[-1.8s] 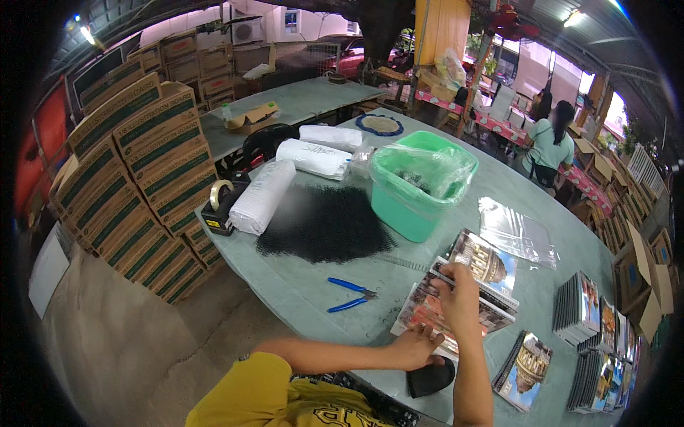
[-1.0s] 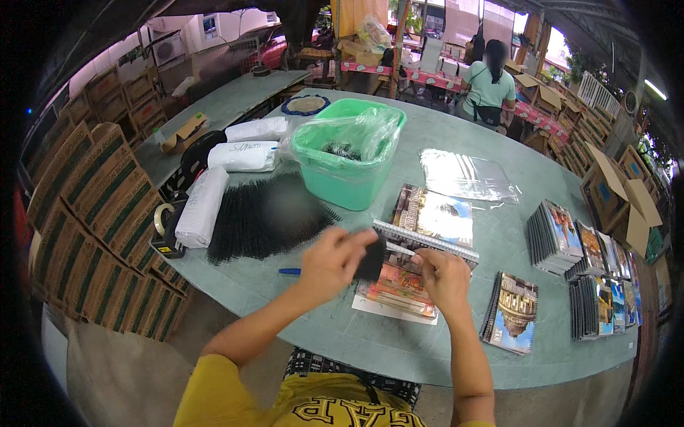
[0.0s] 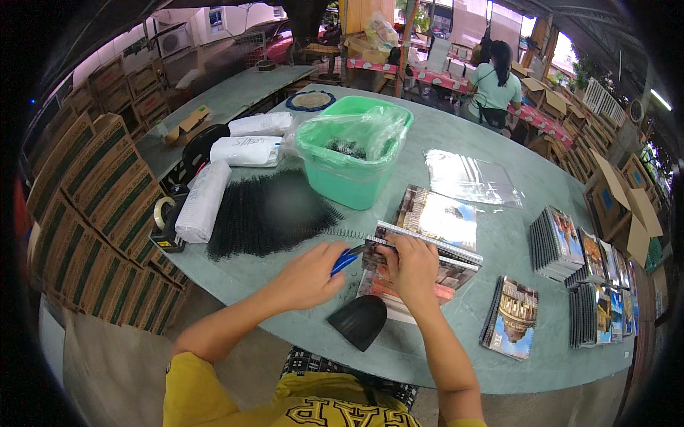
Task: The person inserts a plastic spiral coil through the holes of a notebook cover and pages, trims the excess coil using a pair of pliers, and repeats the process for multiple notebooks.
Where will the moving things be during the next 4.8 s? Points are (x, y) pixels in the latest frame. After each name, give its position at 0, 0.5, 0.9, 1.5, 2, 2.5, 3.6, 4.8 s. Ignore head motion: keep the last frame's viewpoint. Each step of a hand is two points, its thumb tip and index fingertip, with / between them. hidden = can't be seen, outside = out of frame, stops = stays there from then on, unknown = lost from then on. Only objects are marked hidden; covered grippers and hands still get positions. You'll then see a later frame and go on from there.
blue-handled pliers: (347, 257) (362, 258) (328, 274) (316, 271) stops
black rubber pad: (359, 321) (359, 321) (359, 321) (380, 292) (389, 288) (411, 277) (437, 293) (400, 336)
black plastic spiral coil: (358, 236) (363, 235) (355, 237) (380, 235) (381, 246) (403, 251) (409, 249) (400, 257)
left hand: (336, 277)/(344, 251) (348, 270)/(355, 243) (332, 284)/(319, 272) (378, 273)/(384, 258) (383, 274)/(397, 263) (398, 266)/(407, 253) (429, 270)/(441, 257) (429, 276)/(435, 262)
right hand: (383, 250)/(390, 242) (386, 252)/(391, 241) (385, 246)/(389, 236) (434, 270)/(437, 261) (437, 277)/(436, 269) (439, 274)/(440, 267) (473, 272)/(453, 270) (447, 284)/(449, 274)

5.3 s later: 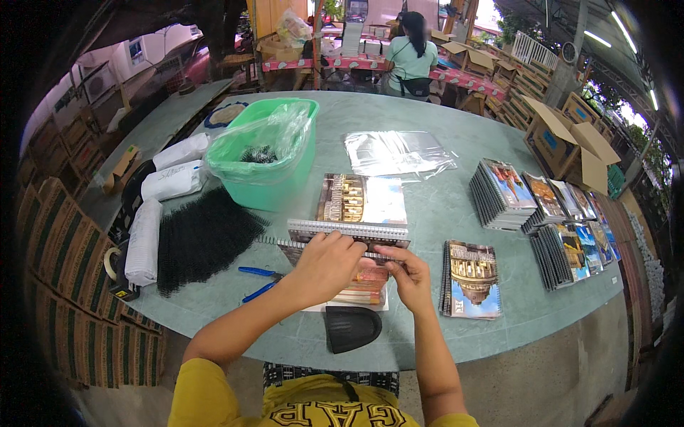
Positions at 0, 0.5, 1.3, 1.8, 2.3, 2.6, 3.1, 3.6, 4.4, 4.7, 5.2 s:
blue-handled pliers: (263, 282) (263, 282) (270, 269) (273, 254) (272, 256) (264, 272) (263, 290) (247, 292) stops
notebook with domed building cover: (344, 259) (338, 250) (342, 255) (341, 260) (343, 260) (333, 252) (342, 260) (501, 278) (487, 289) stops
notebook with domed building cover: (348, 231) (348, 231) (348, 231) (348, 231) (348, 231) (348, 231) (348, 231) (348, 231) (348, 231) (350, 246) (338, 263)
black plastic spiral coil: (326, 249) (335, 242) (332, 238) (336, 246) (344, 245) (333, 239) (341, 256) (397, 273) (466, 290) stops
left hand: (362, 269)/(358, 252) (398, 271)/(401, 258) (263, 288)/(266, 269) (278, 267)/(279, 255) (284, 271)/(280, 264) (280, 286)/(278, 273) (270, 298)/(263, 278) (177, 265)/(163, 261) (171, 270)/(162, 267) (159, 259)/(153, 260) (157, 223)/(158, 213)
right hand: (384, 261)/(384, 253) (392, 270)/(391, 260) (288, 243)/(284, 231) (293, 245)/(280, 235) (293, 244)/(300, 232) (276, 170)/(282, 135) (381, 272)/(378, 256) (489, 281)/(497, 269) (398, 394)/(410, 364) (400, 236)/(416, 225) (340, 247)/(351, 213)

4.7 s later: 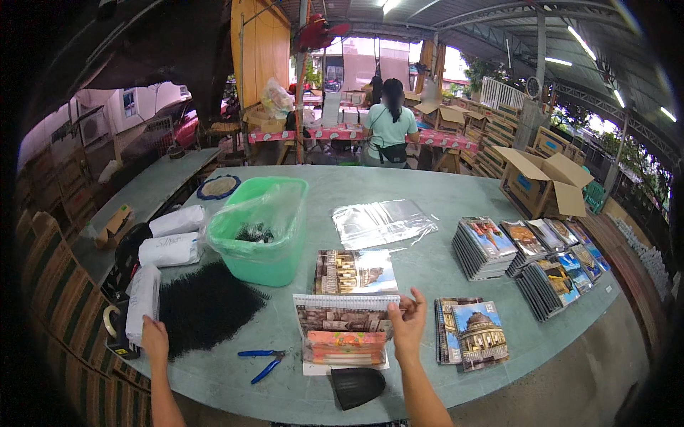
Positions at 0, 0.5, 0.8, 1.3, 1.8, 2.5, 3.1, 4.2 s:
blue-handled pliers: (266, 362) (266, 362) (266, 362) (266, 362) (266, 362) (266, 362) (266, 362) (290, 321)
notebook with domed building cover: (348, 315) (341, 331) (363, 320) (359, 312) (362, 320) (358, 317) (359, 314) (357, 323)
black plastic spiral coil: hidden (172, 342) (244, 351) (260, 341) (270, 351) (265, 314) (268, 313) (275, 312)
left hand: (160, 324)/(153, 323) (168, 292)/(167, 283) (298, 345)/(294, 318) (296, 321)/(292, 317) (298, 313)/(299, 321) (288, 314)/(282, 309) (297, 327)/(293, 314) (283, 335)/(278, 319)
right hand: (393, 302)/(406, 291) (342, 316)/(349, 287) (309, 317)/(315, 306) (308, 312)/(317, 304) (313, 320)/(312, 311) (311, 316)/(314, 306) (309, 311)/(310, 303) (310, 318)/(312, 308)

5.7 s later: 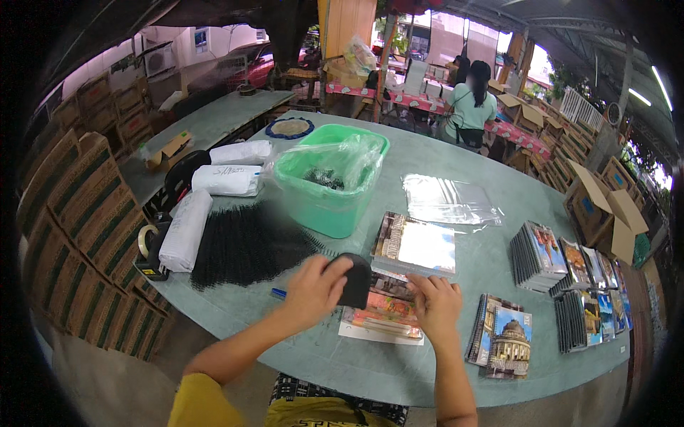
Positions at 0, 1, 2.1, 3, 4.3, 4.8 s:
black rubber pad: (354, 281) (354, 349) (352, 275) (349, 352) (389, 305) (387, 329)
black plastic spiral coil: (347, 259) (380, 277) (380, 277) (373, 277) (378, 273) (386, 274)
left hand: (336, 272)/(343, 252) (365, 338)/(377, 325) (353, 280)/(362, 263) (362, 333)/(371, 323) (381, 298)/(392, 284) (389, 307)/(404, 296)
right hand: (414, 288)/(414, 279) (264, 405)/(254, 391) (454, 324)/(468, 294) (435, 291)/(437, 293) (423, 292)/(423, 288) (427, 297)/(422, 284)

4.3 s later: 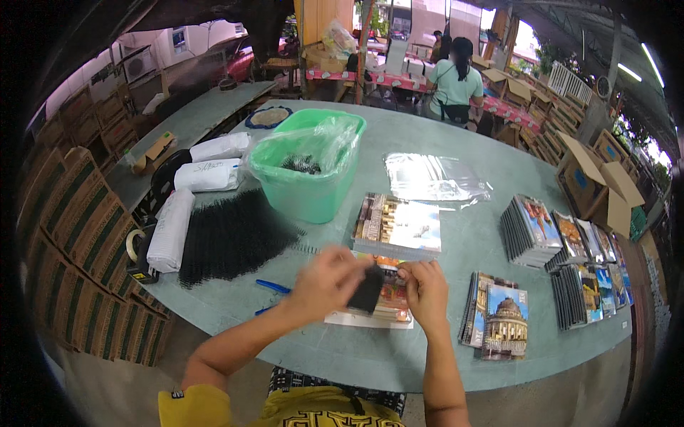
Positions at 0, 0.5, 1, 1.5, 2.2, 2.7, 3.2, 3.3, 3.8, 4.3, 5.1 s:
blue-handled pliers: (274, 288) (274, 288) (274, 288) (274, 288) (274, 288) (274, 288) (274, 288) (274, 288) (274, 288) (282, 297) (300, 255)
black rubber pad: (366, 289) (366, 314) (370, 314) (404, 292) (374, 347) stops
notebook with domed building cover: (385, 272) (365, 270) (377, 260) (374, 262) (376, 269) (377, 269) (375, 273) (373, 272) (362, 267) (373, 265) (353, 267)
black plastic spiral coil: (344, 257) (352, 257) (376, 246) (372, 246) (367, 257) (367, 257) (363, 263) (365, 260) (361, 257) (365, 249) (350, 246)
left hand: (358, 282)/(367, 266) (368, 291)/(382, 278) (383, 285)/(394, 272) (401, 273)/(412, 257) (389, 277)/(389, 260) (395, 280)/(392, 261) (405, 278)/(402, 257) (414, 279)/(409, 259) (424, 285)/(427, 274) (278, 307)/(286, 281) (311, 270)/(316, 263)
right hand: (403, 273)/(402, 269) (408, 278)/(401, 264) (419, 270)/(420, 263) (437, 271)/(417, 269) (405, 275)/(405, 261) (414, 275)/(414, 268) (419, 275)/(422, 269) (419, 280)/(421, 276) (421, 283)/(423, 279) (425, 267)/(430, 253) (330, 241)/(319, 225)

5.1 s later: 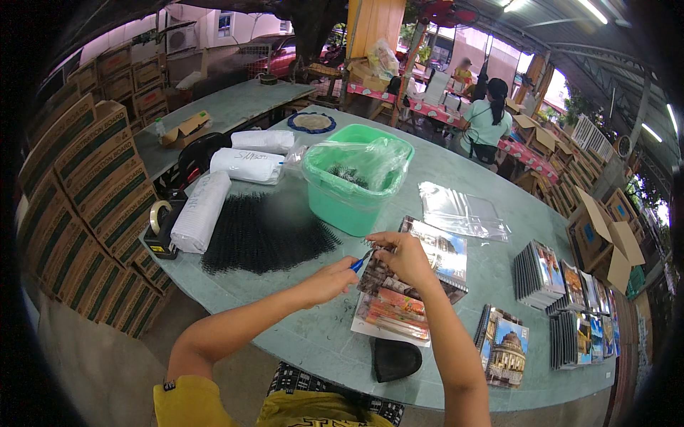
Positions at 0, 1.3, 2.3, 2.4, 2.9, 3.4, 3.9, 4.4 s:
blue-handled pliers: (359, 263) (292, 294) (255, 289) (252, 288) (248, 295) stops
notebook with domed building cover: (404, 282) (466, 270) (501, 352) (497, 348) (503, 345) stops
black plastic spiral coil: (406, 263) (488, 252) (482, 347) (478, 341) (487, 339) stops
orange multicolored notebook stand: (394, 313) (394, 313) (394, 313) (394, 313) (394, 313) (426, 306) (420, 302) (435, 307)
left hand: (356, 279)/(359, 274) (293, 305)/(288, 284) (255, 295)/(246, 277) (257, 299)/(246, 278) (334, 314)/(313, 279) (354, 306)/(346, 271) (363, 298)/(364, 282) (357, 303)/(362, 292)
right hand: (378, 255)/(371, 239) (485, 278)/(494, 275) (509, 353)/(514, 359) (510, 350)/(518, 355) (431, 315)/(455, 299) (432, 325)/(432, 307) (431, 325)/(432, 310) (440, 324)/(441, 306)

